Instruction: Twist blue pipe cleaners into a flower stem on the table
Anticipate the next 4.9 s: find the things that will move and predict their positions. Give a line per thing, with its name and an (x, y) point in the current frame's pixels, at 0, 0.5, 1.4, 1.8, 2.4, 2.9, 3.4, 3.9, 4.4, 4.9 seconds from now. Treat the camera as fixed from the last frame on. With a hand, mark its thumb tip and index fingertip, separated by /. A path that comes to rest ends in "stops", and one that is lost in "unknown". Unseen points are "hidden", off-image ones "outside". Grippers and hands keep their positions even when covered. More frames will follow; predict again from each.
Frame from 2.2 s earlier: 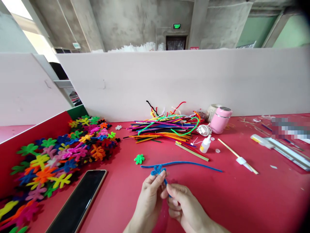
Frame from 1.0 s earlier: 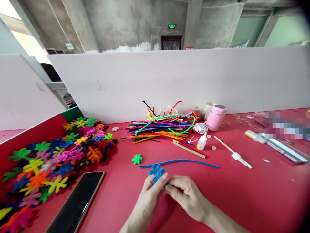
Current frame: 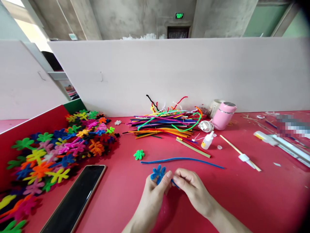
blue pipe cleaner flower with stem: (159, 175) (154, 171) (158, 173) (158, 174) (158, 176) (158, 174) (152, 171) (156, 173) (159, 178) (153, 171)
left hand: (171, 174)/(169, 185) (164, 168)/(160, 181) (168, 173)/(166, 181) (169, 175)/(167, 180) (168, 176)/(165, 184) (170, 174)/(169, 185) (162, 169)/(159, 180) (167, 171)/(162, 185) (173, 177)/(169, 178) (164, 170)/(160, 182)
right hand: (174, 176)/(180, 189) (177, 176)/(169, 170) (175, 181)/(177, 190) (174, 183)/(177, 191) (175, 179)/(180, 198) (173, 179)/(177, 201) (175, 179)/(170, 168) (176, 181)/(171, 182) (175, 180)/(181, 186) (174, 184)/(171, 172)

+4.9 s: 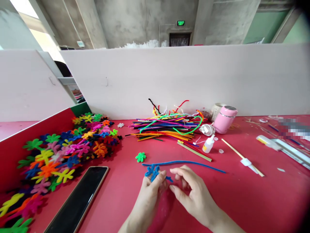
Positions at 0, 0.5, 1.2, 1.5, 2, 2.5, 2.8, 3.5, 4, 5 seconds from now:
blue pipe cleaner flower with stem: (154, 173) (157, 174) (160, 182) (159, 178) (159, 178) (157, 177) (158, 177) (159, 178) (156, 173) (174, 172)
left hand: (165, 172)/(161, 184) (169, 174)/(163, 189) (173, 179)/(171, 183) (172, 177)/(171, 183) (172, 176)/(172, 184) (168, 174)/(168, 181) (169, 175)/(171, 180) (174, 175)/(171, 185) (168, 172)/(166, 179) (175, 177)/(175, 192)
right hand: (175, 186)/(171, 174) (177, 187)/(171, 175) (177, 183)/(171, 172) (177, 181)/(173, 167) (179, 176)/(176, 166) (178, 181)/(178, 162) (178, 179)/(182, 157) (178, 175)/(181, 160) (179, 174)/(179, 160) (179, 173)/(177, 159)

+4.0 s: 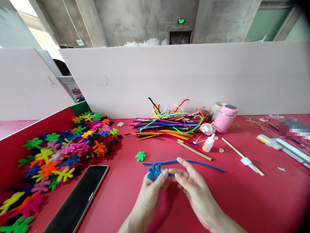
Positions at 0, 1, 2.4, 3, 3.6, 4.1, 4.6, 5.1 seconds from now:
blue pipe cleaner flower with stem: (156, 172) (174, 171) (180, 165) (182, 164) (181, 169) (179, 176) (179, 181) (175, 173)
left hand: (168, 171)/(166, 178) (175, 176)/(175, 191) (179, 181)/(180, 192) (182, 183)/(182, 194) (186, 187)/(185, 202) (183, 184)/(185, 192) (180, 184)/(185, 193) (175, 177)/(180, 184)
right hand: (179, 173)/(179, 160) (179, 172)/(177, 158) (178, 172)/(180, 158) (183, 166)/(185, 154) (182, 171)/(182, 155) (183, 167)/(183, 154) (181, 171)/(180, 157) (180, 173)/(181, 155)

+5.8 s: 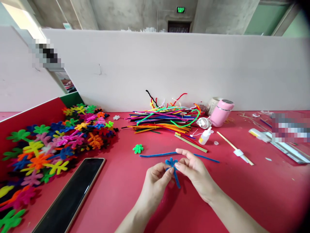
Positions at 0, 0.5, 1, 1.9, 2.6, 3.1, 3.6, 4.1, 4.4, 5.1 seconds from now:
blue pipe cleaner flower with stem: (172, 166) (176, 174) (173, 172) (170, 165) (169, 170) (167, 167) (164, 162) (165, 165) (165, 162) (166, 162)
left hand: (176, 169)/(178, 174) (179, 174)/(182, 181) (182, 175)/(181, 185) (173, 167)/(177, 174) (167, 163)/(168, 169) (170, 165)/(171, 170) (166, 162)/(167, 166) (168, 163)/(168, 167) (166, 162)/(167, 169) (169, 166)/(169, 171)
right hand: (177, 163)/(177, 150) (177, 163)/(177, 149) (177, 167)/(175, 151) (177, 163)/(177, 150) (170, 175)/(169, 154) (171, 178)/(168, 156) (171, 174)/(168, 157) (173, 183)/(168, 154) (172, 180)/(169, 152) (173, 177)/(170, 151)

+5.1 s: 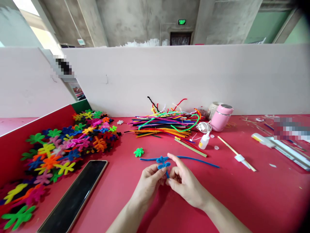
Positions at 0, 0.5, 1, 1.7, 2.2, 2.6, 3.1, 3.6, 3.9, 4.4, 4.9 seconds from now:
blue pipe cleaner flower with stem: (164, 164) (166, 166) (174, 163) (177, 162) (175, 164) (173, 167) (171, 173) (172, 172) (172, 172) (171, 170) (171, 168)
left hand: (167, 168)/(167, 174) (170, 170)/(170, 175) (179, 176)/(176, 188) (180, 177)/(179, 188) (180, 180)/(177, 190) (176, 174)/(175, 183) (169, 170)/(169, 178) (169, 170)/(169, 175) (169, 170)/(169, 172) (168, 168)/(169, 174) (169, 169)/(171, 179)
right hand: (170, 180)/(168, 155) (175, 167)/(175, 150) (177, 163)/(180, 147) (180, 159)/(183, 146) (179, 161)/(182, 146) (176, 164)/(178, 148) (174, 166)/(177, 149) (174, 166)/(177, 149) (175, 165)/(177, 149) (174, 165)/(177, 151) (176, 163)/(177, 151)

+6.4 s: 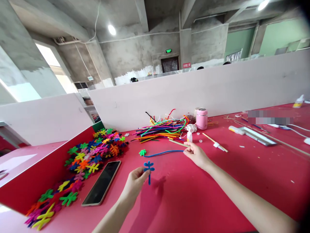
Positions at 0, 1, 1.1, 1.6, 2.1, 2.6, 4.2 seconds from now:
blue pipe cleaner flower with stem: (149, 169) (140, 165) (139, 165) (139, 160) stops
long blue pipe cleaner: (171, 151) (175, 152) (175, 152) (176, 151) (148, 148) (164, 167) (166, 160)
left hand: (152, 170)/(152, 175) (140, 172)/(139, 173) (139, 170)/(139, 173) (146, 157)/(147, 161) (148, 146)/(150, 144) (159, 156)/(165, 163) (156, 159)/(159, 164)
right hand: (184, 152)/(183, 145) (175, 149)/(171, 145) (176, 149)/(171, 146) (174, 149)/(169, 143) (163, 153)/(160, 147) (172, 146)/(168, 150) (167, 154)/(165, 147)

